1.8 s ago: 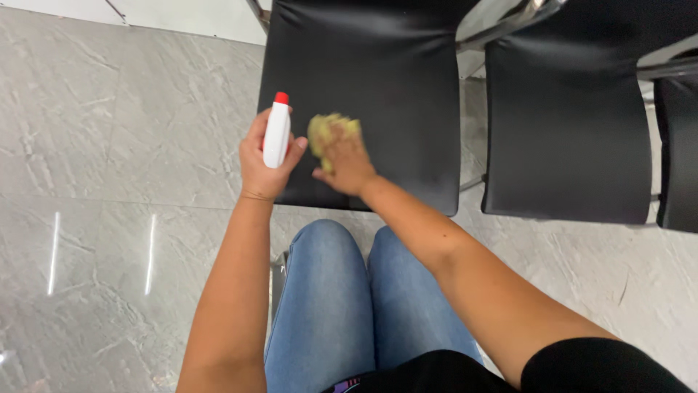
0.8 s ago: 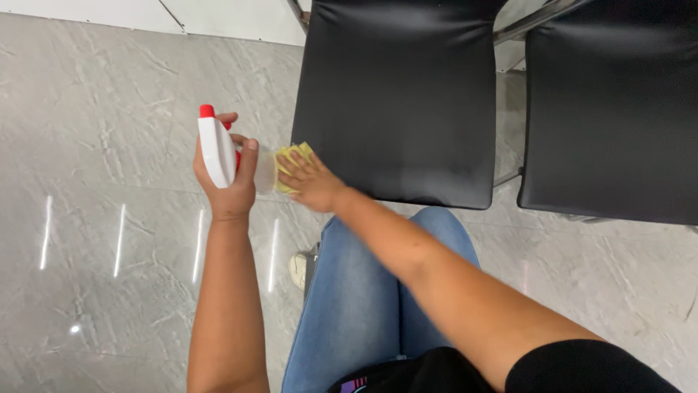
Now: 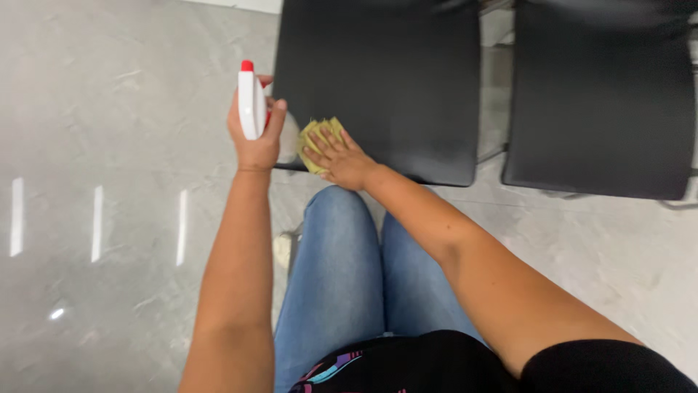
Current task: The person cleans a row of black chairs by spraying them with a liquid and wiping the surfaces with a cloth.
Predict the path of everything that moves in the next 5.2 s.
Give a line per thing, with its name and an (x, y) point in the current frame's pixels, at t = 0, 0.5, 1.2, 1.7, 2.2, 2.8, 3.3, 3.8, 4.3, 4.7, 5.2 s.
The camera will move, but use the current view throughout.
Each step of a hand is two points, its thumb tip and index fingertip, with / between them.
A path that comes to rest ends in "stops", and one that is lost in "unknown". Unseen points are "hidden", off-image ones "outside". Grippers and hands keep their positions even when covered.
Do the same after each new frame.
yellow cleaning cloth: (322, 144) (432, 119) (380, 48) (422, 137) (401, 33) (375, 86) (289, 46) (381, 97) (396, 49) (333, 123) (364, 69)
left hand: (283, 104)/(267, 81) (251, 88)/(233, 70) (254, 83)/(235, 61) (261, 80)/(244, 59) (268, 80)/(252, 58) (271, 81)/(255, 60) (273, 85)/(255, 58) (267, 82)/(249, 58) (273, 81)/(257, 59) stops
right hand: (326, 178)/(308, 152) (418, 141)/(419, 114) (363, 65)/(367, 40) (404, 158)/(411, 129) (377, 53)/(388, 20) (368, 108)/(362, 81) (279, 67)/(276, 39) (375, 126)/(374, 105) (376, 64)/(385, 34) (334, 148)/(323, 129) (348, 89)/(355, 61)

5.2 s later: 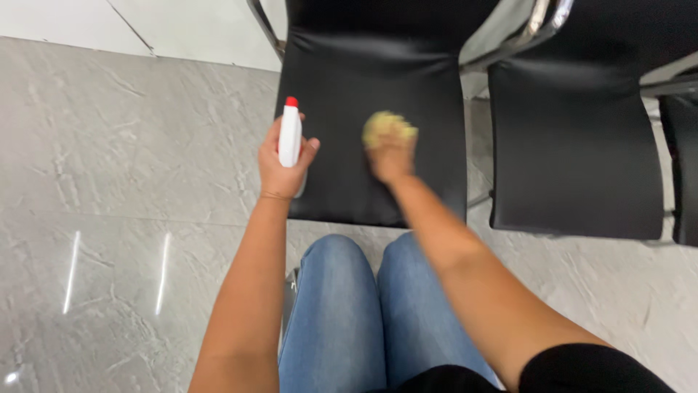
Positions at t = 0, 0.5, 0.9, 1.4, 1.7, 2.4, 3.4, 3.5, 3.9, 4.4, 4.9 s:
yellow cleaning cloth: (388, 132) (395, 108) (435, 190) (441, 106) (390, 76) (449, 105) (339, 160) (339, 143) (443, 142) (445, 160) (447, 106)
left hand: (317, 141)/(300, 117) (300, 142)/(285, 117) (298, 136)/(284, 113) (304, 142)/(289, 117) (309, 155)/(293, 128) (309, 152)/(296, 129) (309, 143)/(292, 120) (312, 146)/(296, 123) (305, 147)/(292, 126) (304, 143)/(290, 121) (297, 150)/(279, 125)
right hand: (371, 149)/(380, 124) (379, 121)/(388, 101) (415, 211)/(424, 183) (423, 119)/(438, 98) (368, 83)/(387, 65) (427, 116)/(441, 94) (326, 182)/(324, 157) (326, 163)/(323, 139) (423, 156)/(432, 135) (426, 179)/(433, 154) (433, 118)/(446, 101)

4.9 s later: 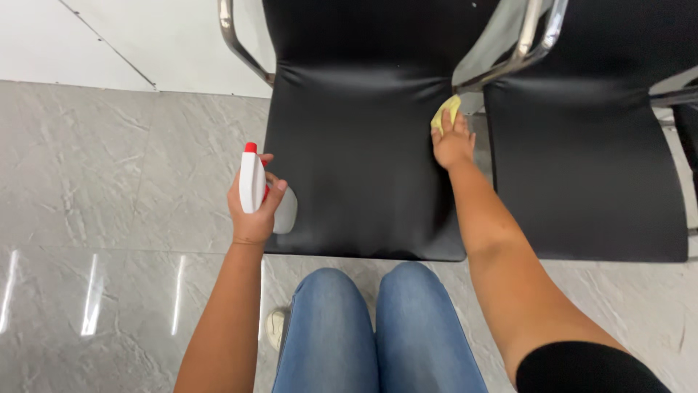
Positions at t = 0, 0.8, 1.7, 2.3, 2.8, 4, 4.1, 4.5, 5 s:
yellow cleaning cloth: (447, 115) (451, 119) (460, 208) (296, 215) (467, 237) (454, 171) (453, 211) (448, 131) (282, 153)
left hand: (285, 182)/(264, 156) (286, 178)/(268, 154) (289, 171)/(265, 144) (217, 187)/(165, 153) (290, 196)/(270, 168) (278, 176)/(254, 147) (272, 174)/(250, 148) (272, 172)/(252, 147) (285, 175)/(268, 151)
right hand: (434, 128)/(446, 108) (435, 137)/(446, 113) (444, 232)/(444, 204) (299, 244)/(285, 216) (470, 267)/(450, 245) (437, 193)/(443, 167) (433, 234)/(440, 205) (432, 150)/(437, 124) (279, 175)/(266, 155)

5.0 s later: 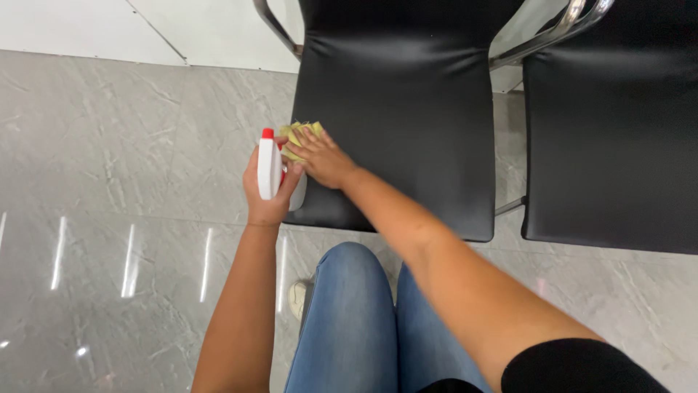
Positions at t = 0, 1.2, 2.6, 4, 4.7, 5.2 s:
yellow cleaning cloth: (301, 140) (379, 136) (478, 182) (593, 198) (632, 186) (675, 190)
left hand: (302, 165)/(285, 141) (309, 165)/(292, 140) (335, 168)/(321, 143) (482, 164)/(471, 140) (488, 160)/(463, 133) (492, 154)/(477, 135)
right hand: (298, 162)/(285, 142) (363, 152)/(371, 128) (455, 201)/(464, 175) (559, 213)/(576, 192) (603, 188)/(627, 174) (649, 201)/(664, 184)

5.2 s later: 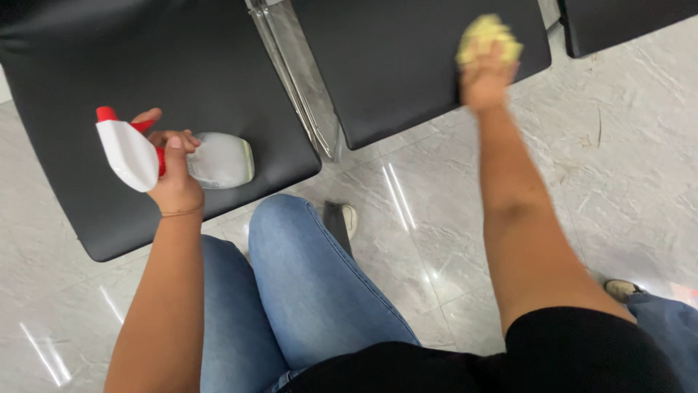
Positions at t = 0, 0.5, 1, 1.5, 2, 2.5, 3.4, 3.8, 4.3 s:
yellow cleaning cloth: (487, 44) (385, 78) (471, 64) (357, 121) (375, 87) (347, 97) (391, 85) (405, 80) (375, 104)
left hand: (180, 135)/(154, 118) (187, 135)/(157, 117) (194, 149)/(165, 126) (130, 171)/(95, 152) (132, 199)/(94, 191) (88, 196)/(49, 184) (85, 200)/(48, 191) (98, 186)/(67, 176) (248, 161)/(222, 141)
right hand: (468, 66)/(478, 39) (367, 105)/(378, 75) (446, 73)/(464, 51) (348, 149)/(342, 120) (357, 110)/(362, 81) (335, 119)/(337, 92) (375, 99)/(382, 78) (384, 100)/(394, 71) (366, 135)/(362, 102)

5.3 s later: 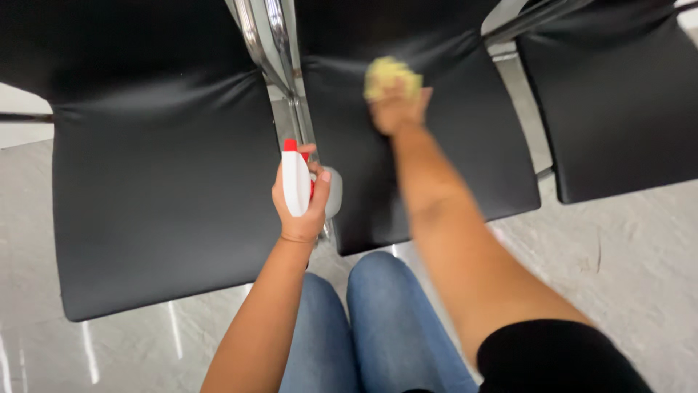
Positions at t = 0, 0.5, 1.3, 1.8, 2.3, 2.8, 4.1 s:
yellow cleaning cloth: (392, 81) (388, 188) (369, 164) (501, 112) (513, 142) (513, 85) (548, 133)
left hand: (328, 171)/(311, 148) (345, 166)/(327, 141) (339, 164)/(324, 141) (336, 167)/(320, 145) (333, 164)/(316, 141) (340, 167)/(317, 146) (338, 158)/(320, 136)
right hand: (372, 103)/(383, 79) (376, 217)/(376, 188) (361, 188)/(360, 161) (482, 126)/(497, 105) (494, 157)/(513, 138) (506, 110)/(508, 86) (549, 148)/(543, 135)

